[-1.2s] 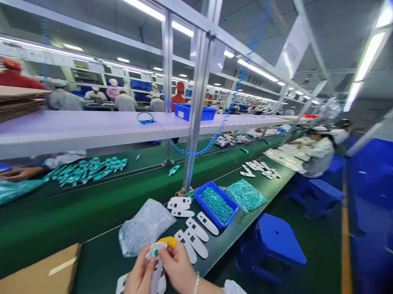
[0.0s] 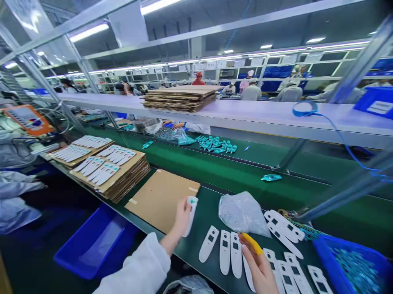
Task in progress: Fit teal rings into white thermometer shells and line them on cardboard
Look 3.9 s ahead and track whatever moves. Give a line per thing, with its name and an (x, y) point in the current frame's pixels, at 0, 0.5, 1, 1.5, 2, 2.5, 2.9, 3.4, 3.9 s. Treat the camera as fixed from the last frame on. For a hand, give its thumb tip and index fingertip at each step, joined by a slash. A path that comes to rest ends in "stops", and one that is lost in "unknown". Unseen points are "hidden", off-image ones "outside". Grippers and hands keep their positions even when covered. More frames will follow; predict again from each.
white thermometer shell: (190, 215) (158, 181) (157, 177) stops
white thermometer shell: (209, 243) (209, 243) (209, 243) (207, 246) (202, 245) (213, 242) (234, 241) (246, 247) (236, 238)
teal ring insert: (193, 202) (161, 176) stops
teal ring insert: hidden hidden hidden hidden hidden hidden (308, 237) (252, 223) (239, 218)
left hand: (189, 203)/(191, 200) (160, 174)/(158, 172) (159, 169)/(157, 167) (209, 240)/(208, 223) (206, 235)/(201, 224) (220, 232)/(211, 222) (243, 230)/(234, 218) (253, 238)/(253, 220) (241, 218)/(245, 216)

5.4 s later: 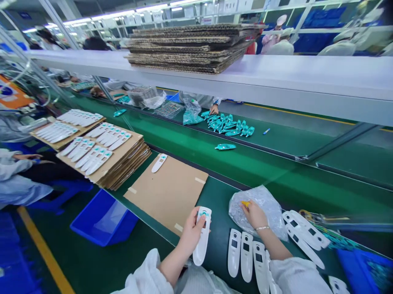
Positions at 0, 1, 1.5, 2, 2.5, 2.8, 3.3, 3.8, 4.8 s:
white thermometer shell: (201, 235) (171, 164) (169, 166) (167, 168) stops
white thermometer shell: (234, 252) (234, 252) (234, 252) (235, 256) (220, 252) (230, 260) (253, 271) (226, 244) (220, 232)
teal ring insert: (204, 215) (174, 160) (172, 160) stops
teal ring insert: hidden hidden hidden hidden hidden hidden (287, 253) (242, 224) (224, 207)
left hand: (207, 214)/(206, 211) (172, 160)/(171, 157) (170, 158)/(170, 155) (234, 245)/(231, 228) (225, 245)/(226, 230) (241, 256)/(240, 237) (271, 267)/(276, 250) (239, 231)/(245, 225) (223, 216)/(229, 207)
right hand: (243, 205)/(245, 210) (245, 207)/(249, 215) (246, 208)/(249, 215) (280, 244)/(279, 245) outside outside (295, 259)/(293, 259) (249, 232)/(247, 227) (227, 213)/(228, 212)

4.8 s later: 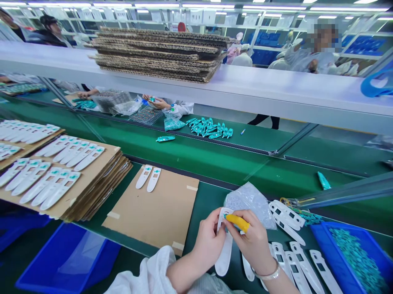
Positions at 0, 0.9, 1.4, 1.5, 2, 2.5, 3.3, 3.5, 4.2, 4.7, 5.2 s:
white thermometer shell: (224, 243) (214, 240) (214, 233) (215, 233) (171, 182) (166, 180) (164, 184) stops
white thermometer shell: (247, 266) (247, 266) (247, 266) (247, 266) (247, 266) (247, 266) (247, 263) (239, 264) (234, 261) (234, 263) (260, 266)
teal ring insert: (225, 216) (220, 218) (218, 217) (219, 217) (173, 177) (168, 174) stops
left hand: (225, 225)/(229, 214) (219, 220)/(223, 215) (216, 218)/(221, 212) (217, 219)/(222, 214) (171, 177)/(173, 177) (166, 174)/(162, 167) (249, 253)/(239, 243) (237, 253)/(235, 236) (241, 248)/(231, 228) (242, 254)/(229, 233) (257, 249)/(249, 230)
right hand: (229, 222)/(230, 220) (228, 221)/(223, 209) (222, 218)/(217, 211) (222, 218)/(217, 211) (240, 223)/(241, 220) (267, 242)/(269, 245) (360, 277)/(360, 276) (350, 270)/(351, 270) (358, 271)/(354, 270) (337, 254)/(339, 256) (296, 250)/(288, 246)

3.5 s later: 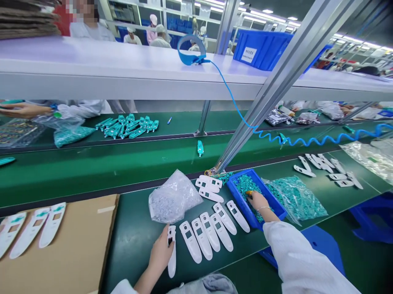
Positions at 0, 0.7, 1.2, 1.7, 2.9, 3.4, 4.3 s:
white thermometer shell: (171, 251) (130, 275) (140, 271) (158, 263) outside outside outside
teal ring insert: hidden hidden hidden (193, 214) (110, 262) (113, 261) (113, 252)
left hand: (169, 241)/(169, 225) (147, 246)/(148, 227) (150, 251)/(147, 233) (163, 236)/(161, 219) (114, 271)/(125, 240) (108, 291)/(127, 250) (107, 256)/(120, 236)
right hand: (248, 197)/(249, 196) (250, 196)/(249, 196) (241, 190)/(243, 191) (194, 215)/(193, 213) (120, 259)/(115, 264) (118, 263)/(116, 265) (115, 252)/(115, 247)

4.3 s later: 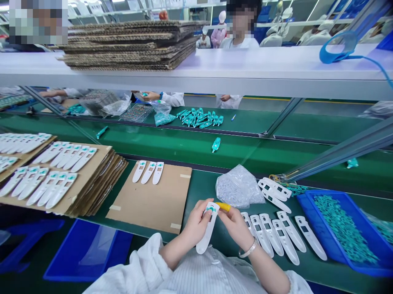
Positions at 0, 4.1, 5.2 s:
white thermometer shell: (207, 228) (161, 174) (161, 174)
white thermometer shell: (248, 227) (252, 234) (226, 231)
teal ring insert: (212, 209) (162, 167) (162, 167)
left hand: (210, 210)/(213, 200) (247, 226)/(236, 212) (228, 207)/(227, 199)
right hand: (216, 209)/(212, 206) (338, 232)/(349, 241) (239, 206)/(237, 206)

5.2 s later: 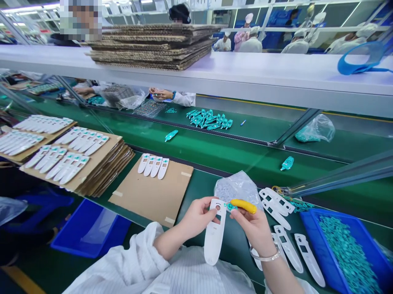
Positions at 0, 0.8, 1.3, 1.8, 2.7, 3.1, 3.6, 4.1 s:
white thermometer shell: (215, 231) (207, 232) (208, 222) (208, 207) (174, 172) (168, 172) stops
white thermometer shell: (257, 256) (257, 256) (257, 256) (257, 256) (257, 256) (257, 256) (257, 256) (249, 246)
teal ring insert: (229, 207) (212, 207) (214, 206) (213, 200) (176, 167) (171, 166) stops
left hand: (221, 209)/(221, 202) (213, 210)/(219, 201) (208, 208)/(214, 197) (205, 220)/(211, 203) (176, 174)/(174, 166) (182, 177)/(178, 168) (249, 242)/(240, 234) (239, 233)/(243, 231)
right hand: (231, 210)/(230, 210) (216, 213)/(213, 208) (216, 207)/(214, 205) (214, 201)/(213, 199) (233, 218)/(235, 216) (336, 261)/(337, 260) (338, 257)/(337, 255) (342, 247)/(339, 246)

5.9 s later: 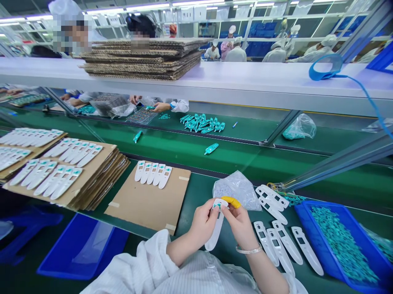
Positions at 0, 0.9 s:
white thermometer shell: (216, 225) (180, 184)
teal ring insert: (219, 205) (184, 176)
left hand: (219, 206)/(223, 202) (182, 176)/(182, 175)
right hand: (223, 205)/(220, 199) (238, 218)/(239, 211)

